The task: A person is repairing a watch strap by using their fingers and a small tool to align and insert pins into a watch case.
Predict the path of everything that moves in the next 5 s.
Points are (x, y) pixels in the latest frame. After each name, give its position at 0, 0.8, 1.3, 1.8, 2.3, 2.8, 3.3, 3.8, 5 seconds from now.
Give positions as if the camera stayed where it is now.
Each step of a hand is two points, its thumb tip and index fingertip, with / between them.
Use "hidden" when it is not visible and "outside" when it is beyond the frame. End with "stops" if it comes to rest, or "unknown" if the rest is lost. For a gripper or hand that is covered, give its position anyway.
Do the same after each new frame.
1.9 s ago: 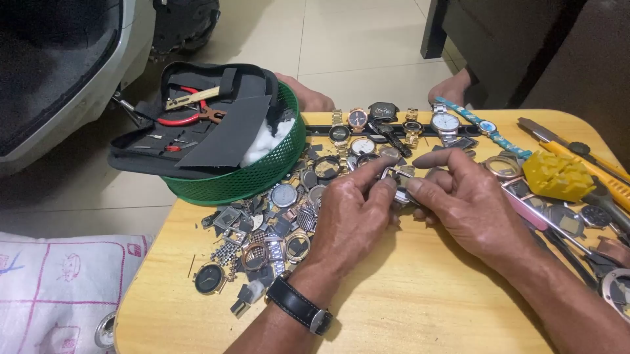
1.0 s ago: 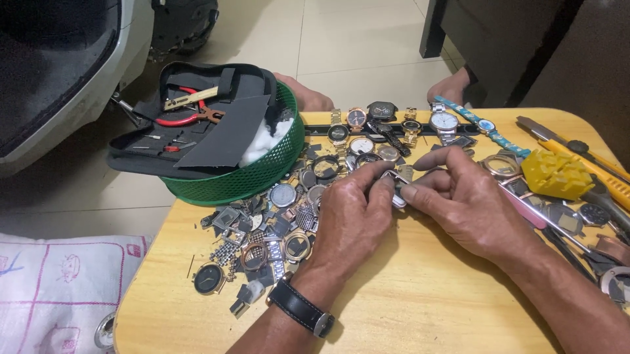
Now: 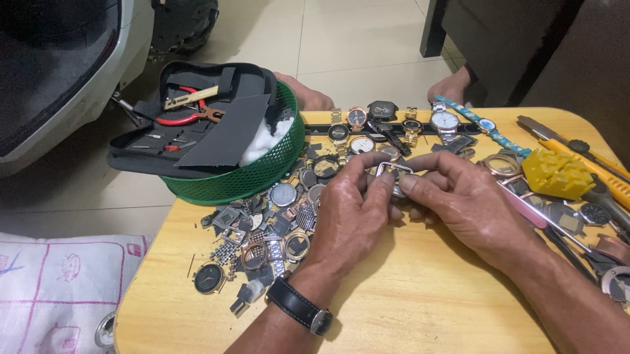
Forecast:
left hand: (390, 179)/(390, 154) (394, 182)/(386, 163) (395, 184)/(386, 164) (394, 182)/(385, 163) (396, 186)/(387, 157) (399, 188)/(397, 172) (397, 187)/(398, 176) (393, 186)/(396, 179) (393, 186)/(400, 164)
right hand: (412, 187)/(406, 172) (418, 186)/(414, 163) (416, 192)/(410, 160) (417, 193)/(409, 164) (421, 189)/(414, 162) (425, 178)/(424, 162) (429, 179)/(427, 161) (424, 185)/(419, 160) (418, 189)/(408, 165)

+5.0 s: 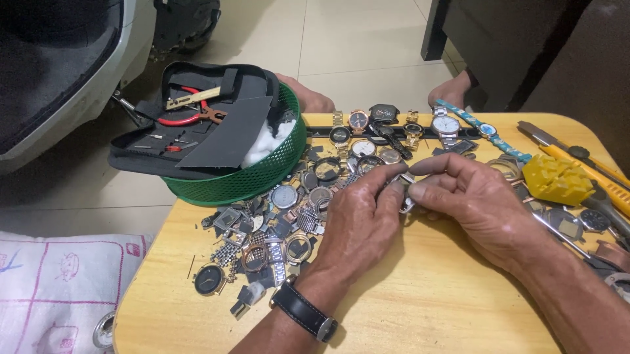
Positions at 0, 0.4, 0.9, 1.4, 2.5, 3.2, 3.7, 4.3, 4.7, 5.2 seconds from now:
rectangular silver watch case: (404, 193) (415, 202) (410, 192) (414, 196) (407, 190) (399, 192) (405, 195) (411, 196) (412, 192) (421, 195)
left hand: (396, 189)/(404, 167) (400, 191)/(407, 191) (395, 189)/(402, 174) (402, 193)/(409, 175) (395, 186)/(400, 161) (389, 184)/(397, 171) (396, 188)/(396, 167) (395, 194)/(406, 170) (404, 192)/(404, 173) (412, 197)/(405, 188)
right hand: (421, 193)/(412, 168) (425, 179)/(421, 165) (422, 187)/(415, 179) (426, 177)/(422, 176) (419, 190)/(410, 172) (412, 203)/(409, 171) (414, 203)/(409, 179) (425, 191)/(424, 177) (432, 178)/(427, 171) (435, 171)/(430, 165)

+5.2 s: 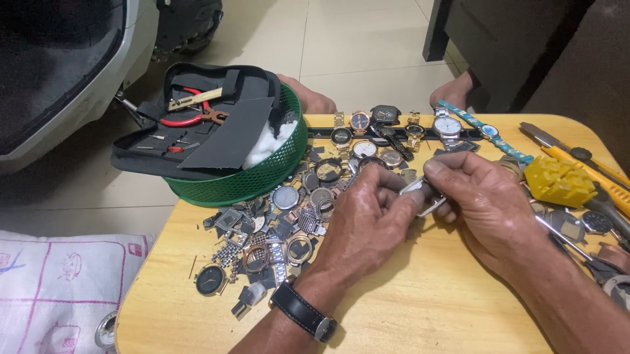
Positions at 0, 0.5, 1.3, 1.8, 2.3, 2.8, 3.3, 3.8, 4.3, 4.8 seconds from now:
rectangular silver watch case: (422, 196) (420, 196) (418, 201) (413, 195) (412, 193) (410, 197) (409, 197) (413, 197) (410, 195) (408, 193)
left hand: (414, 197)/(406, 189) (409, 199)/(414, 185) (402, 197)/(411, 190) (398, 190)/(405, 180) stops
right hand: (436, 172)/(431, 165) (436, 175)/(426, 161) (433, 186)/(424, 169) (432, 187)/(426, 162) (436, 185)/(417, 169) (426, 192)/(420, 175) (426, 196)/(418, 169) (433, 184)/(423, 170) (428, 200)/(417, 173) (421, 192)/(412, 180)

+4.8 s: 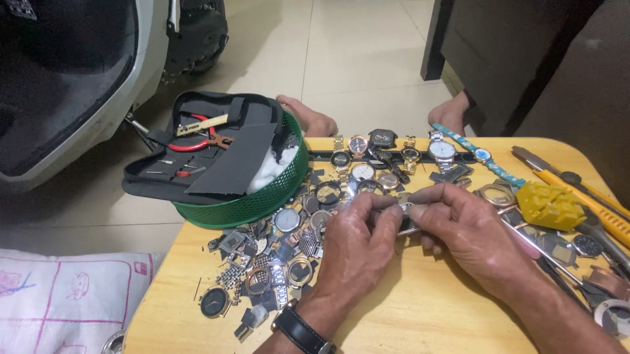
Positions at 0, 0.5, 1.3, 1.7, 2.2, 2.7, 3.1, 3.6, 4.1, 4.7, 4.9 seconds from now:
rectangular silver watch case: (407, 218) (407, 221) (403, 214) (411, 221) (408, 217) (420, 223) (417, 222) (407, 219) (413, 222) (429, 230) (420, 225)
left hand: (396, 214)/(397, 212) (399, 217)/(400, 214) (395, 213)/(389, 215) (403, 222)/(410, 208) (394, 214)/(399, 202) (403, 221)/(410, 210) (399, 218)/(408, 217) (392, 214)/(397, 215) (398, 219)/(406, 208) (414, 224)/(423, 214) (406, 219)/(412, 212)
right hand: (420, 217)/(412, 204) (423, 218)/(413, 201) (421, 216)/(412, 201) (424, 213)/(418, 202) (424, 211)/(415, 193) (430, 197)/(419, 193) (429, 202)/(421, 195) (423, 207)/(412, 194) (430, 200)/(425, 190) (438, 197)/(424, 189) (437, 200)/(420, 195)

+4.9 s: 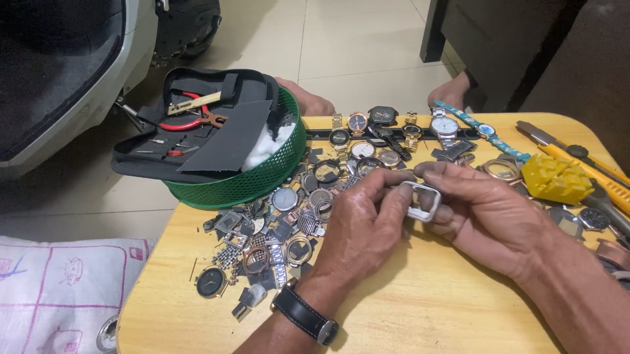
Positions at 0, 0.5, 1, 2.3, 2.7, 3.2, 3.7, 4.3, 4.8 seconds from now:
rectangular silver watch case: (420, 201) (419, 199) (416, 199) (405, 195) (410, 199) (410, 200) (406, 194) (403, 190) (411, 193)
left hand: (407, 194)/(412, 187) (400, 195)/(415, 186) (401, 194)/(418, 186) (387, 187)/(397, 176) (393, 189)/(404, 186) (404, 192)/(400, 191) (398, 191)/(402, 179) (400, 189)/(398, 168) (406, 191)/(409, 169)
right hand: (438, 175)/(421, 171) (433, 170)/(429, 167) (436, 174)/(427, 168) (419, 191)/(421, 169) (421, 185)/(425, 167) (422, 185)/(430, 166) (419, 188)/(425, 164) (426, 184)/(425, 166) (432, 178)/(420, 173)

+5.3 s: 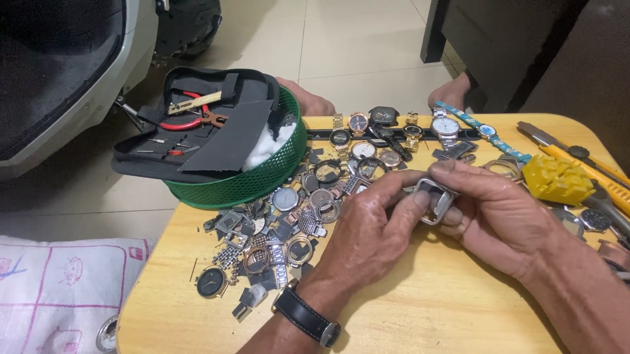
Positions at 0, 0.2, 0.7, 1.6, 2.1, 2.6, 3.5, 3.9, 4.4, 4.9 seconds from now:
rectangular silver watch case: (431, 202) (421, 200) (410, 194) (419, 201) (419, 201) (409, 199) (404, 196) (423, 203) (419, 202) (413, 198)
left hand: (421, 200)/(432, 181) (411, 195)/(424, 168) (400, 188)/(408, 179) (409, 193)/(419, 190) (410, 194)/(420, 192) (401, 184)/(408, 185) (392, 183)/(401, 170) (409, 199)/(418, 181) (407, 196)/(416, 183) (400, 189)/(407, 186)
right hand: (444, 170)/(435, 177) (440, 172)/(425, 164) (430, 179)/(423, 164) (434, 171)/(423, 168) (435, 170)/(423, 170) (421, 187)/(415, 181) (412, 199)/(414, 173) (434, 173)/(434, 163) (434, 174)/(430, 166) (430, 175)/(422, 173)

